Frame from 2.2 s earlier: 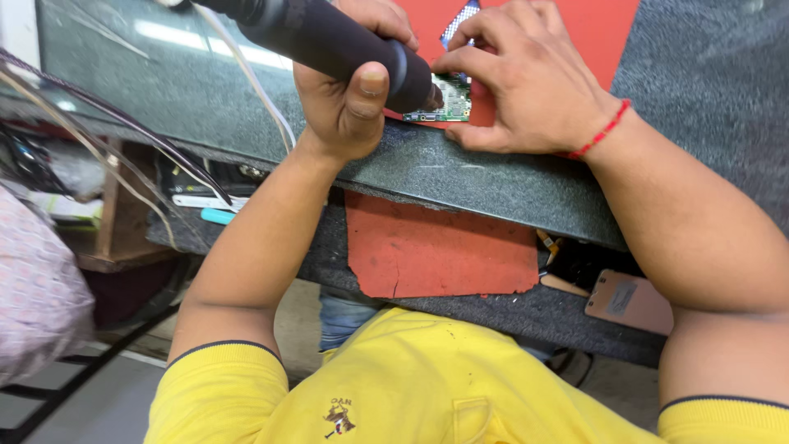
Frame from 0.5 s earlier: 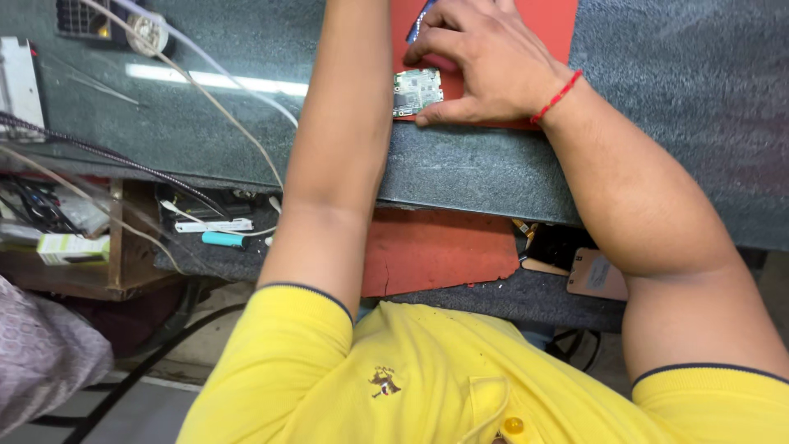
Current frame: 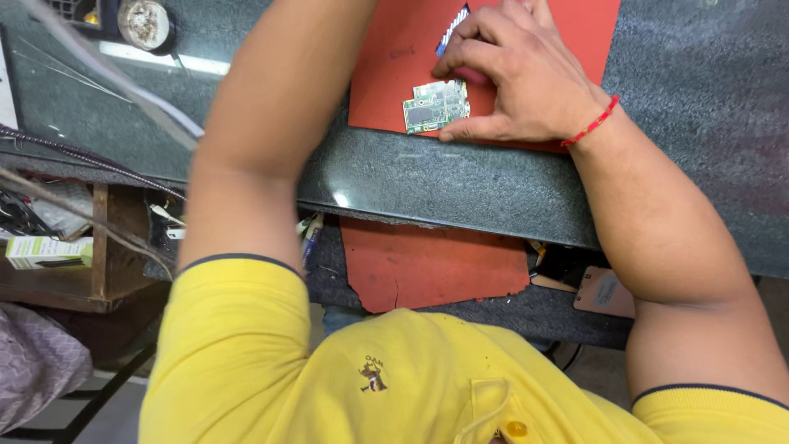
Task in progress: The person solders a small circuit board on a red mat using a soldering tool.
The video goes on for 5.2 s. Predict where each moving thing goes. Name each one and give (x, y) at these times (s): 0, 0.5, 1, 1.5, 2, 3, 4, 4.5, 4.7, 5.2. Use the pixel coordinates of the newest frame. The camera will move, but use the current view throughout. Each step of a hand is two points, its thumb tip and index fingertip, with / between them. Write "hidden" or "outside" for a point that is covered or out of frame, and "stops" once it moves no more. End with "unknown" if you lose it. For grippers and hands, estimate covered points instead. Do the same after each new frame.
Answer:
black hot air gun with ribbed hose: hidden outside (398, 39) (409, 13) (413, 16) (436, 34) (434, 45) (438, 30) (436, 36) (436, 27)
small green circuit board: (436, 107) (453, 95) (464, 100) (461, 95) (462, 96) (475, 97) stops
right hand: (447, 141)/(448, 80) (462, 125)/(472, 71) (471, 134)/(486, 65) (471, 131)/(473, 64) (473, 132)/(477, 61) (474, 131)/(478, 74) (470, 129)/(475, 70) (473, 132)/(479, 67) stops

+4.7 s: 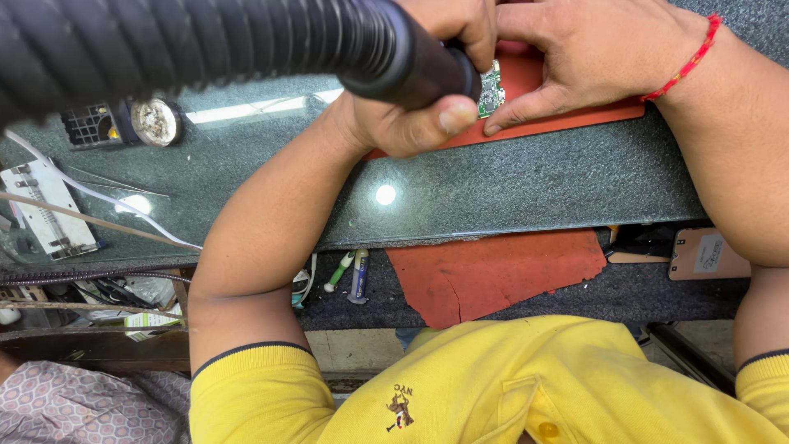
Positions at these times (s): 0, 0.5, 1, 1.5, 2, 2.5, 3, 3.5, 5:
black hot air gun with ribbed hose: (419, 67) (416, 57) (422, 63) (425, 66) (419, 67) (422, 61) (425, 68) (407, 39) (401, 63)
small green circuit board: (489, 91) (487, 90) (494, 82) (491, 80) (489, 86) (490, 82) (497, 91) (488, 86) (491, 72)
left hand: (473, 124)/(465, 85) (478, 99)/(454, 75) (480, 113)/(464, 73) (480, 123)/(456, 75) (471, 111)/(462, 65) (488, 121)/(467, 60) (476, 135)/(458, 92) (474, 75)/(465, 53) (459, 121)/(459, 67)
right hand: (498, 133)/(475, 56) (498, 130)/(482, 55) (504, 117)/(511, 45) (504, 117)/(498, 38) (503, 126)/(503, 45) (503, 120)/(505, 42) (499, 116)/(491, 48) (503, 115)/(501, 39) (498, 111)/(500, 35)

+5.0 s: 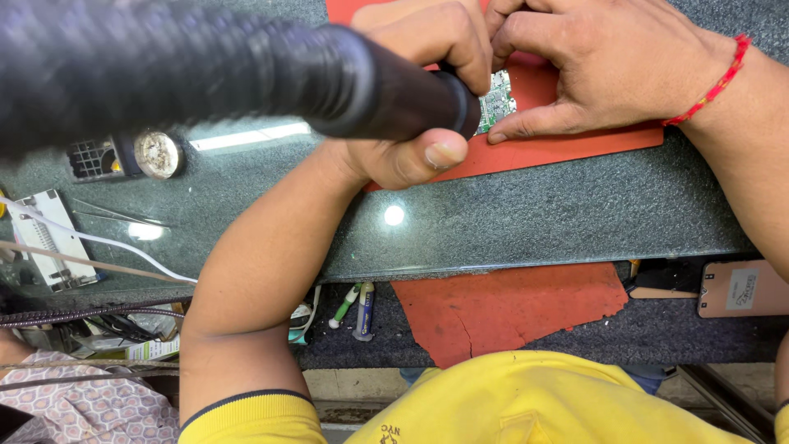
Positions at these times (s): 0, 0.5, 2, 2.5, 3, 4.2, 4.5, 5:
black hot air gun with ribbed hose: (394, 96) (404, 86) (418, 101) (423, 94) (420, 114) (391, 117) (354, 115) (366, 123)
left hand: (458, 158)/(458, 99) (464, 150)/(460, 94) (488, 171)/(458, 109) (484, 144)/(462, 74) (485, 168)/(460, 88) (466, 176)/(458, 63) (446, 160)/(458, 60) (414, 165)/(434, 33)

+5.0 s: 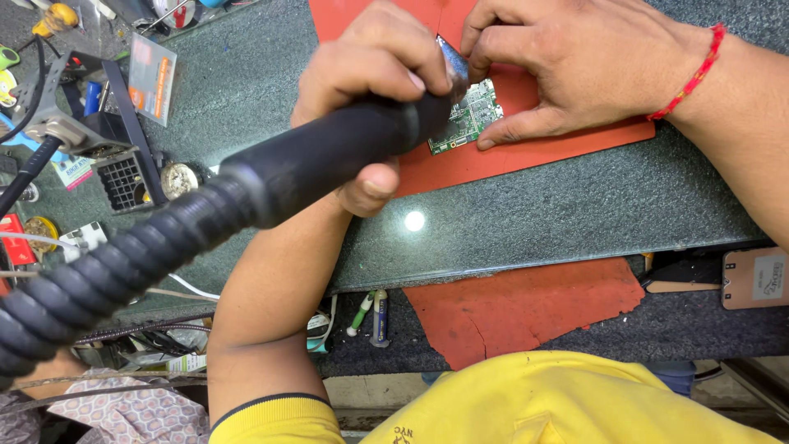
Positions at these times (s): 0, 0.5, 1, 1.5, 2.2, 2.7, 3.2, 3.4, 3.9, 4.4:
black hot air gun with ribbed hose: (333, 150) (339, 135) (318, 137) (330, 95) (327, 127) (344, 135) (350, 140) (354, 170) (352, 143) (354, 168)
small green circuit board: (467, 118) (471, 115) (474, 114) (469, 121) (463, 128) (467, 127) (478, 127) (484, 124) (475, 129) (482, 125)
left hand: (375, 185)/(390, 64) (393, 207)/(448, 104) (381, 183)/(419, 127) (361, 139)/(427, 82) (369, 159)/(413, 124) (400, 187)/(419, 145) (403, 209)/(429, 152) (389, 227)/(419, 161) (400, 208)/(424, 144) (390, 237)/(423, 162)
right hand: (492, 142)/(481, 70) (490, 143)/(478, 68) (492, 141)/(481, 72) (503, 165)/(483, 75) (491, 182)/(449, 101) (487, 185)/(450, 97) (487, 175)/(459, 103) (482, 176)/(453, 102) (489, 178)/(455, 105) (488, 177)/(459, 98)

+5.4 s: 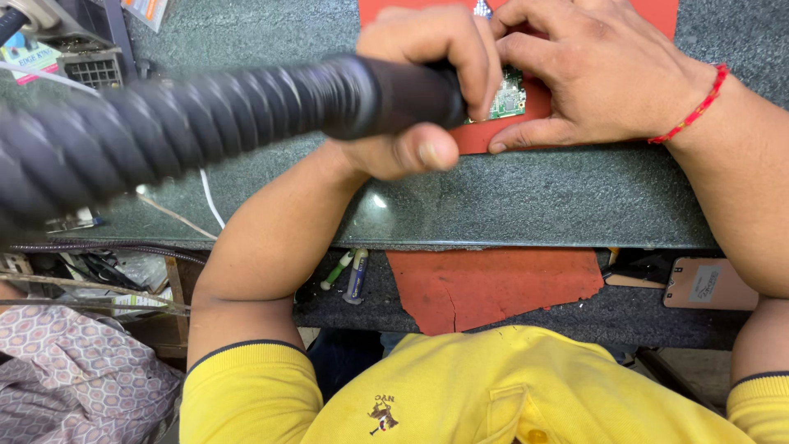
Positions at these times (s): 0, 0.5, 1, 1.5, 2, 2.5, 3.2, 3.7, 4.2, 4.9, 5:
black hot air gun with ribbed hose: (401, 97) (392, 67) (413, 122) (398, 69) (407, 112) (396, 77) (398, 79) (393, 91) (400, 98) (412, 98) (406, 91)
left hand: (449, 175)/(467, 108) (452, 134)/(461, 88) (455, 185)/(469, 121) (453, 144)/(465, 94) (451, 173)/(466, 110) (445, 152)/(457, 93) (439, 149)/(450, 95) (433, 148)/(451, 96) (440, 189)/(454, 115) (461, 184)/(454, 118) (452, 159)/(459, 101)

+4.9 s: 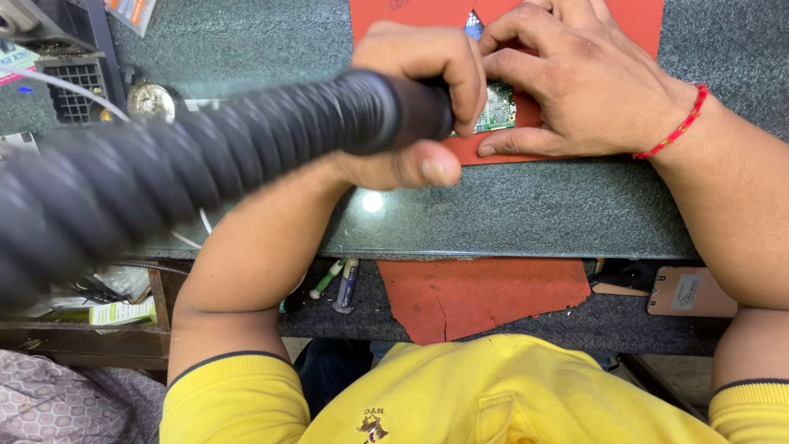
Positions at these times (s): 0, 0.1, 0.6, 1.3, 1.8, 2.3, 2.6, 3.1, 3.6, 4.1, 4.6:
black hot air gun with ribbed hose: (404, 112) (398, 106) (406, 140) (408, 104) (412, 127) (394, 86) (395, 89) (397, 114) (390, 92) (396, 123) (389, 102)
left hand: (453, 200)/(445, 132) (445, 176)/(450, 115) (455, 222)/(452, 143) (452, 173)/(442, 115) (460, 206)/(447, 138) (454, 151)/(452, 105) (457, 160)/(454, 107) (448, 171)/(456, 119) (444, 165)/(450, 109) (441, 179)/(452, 117) (436, 179)/(449, 122)

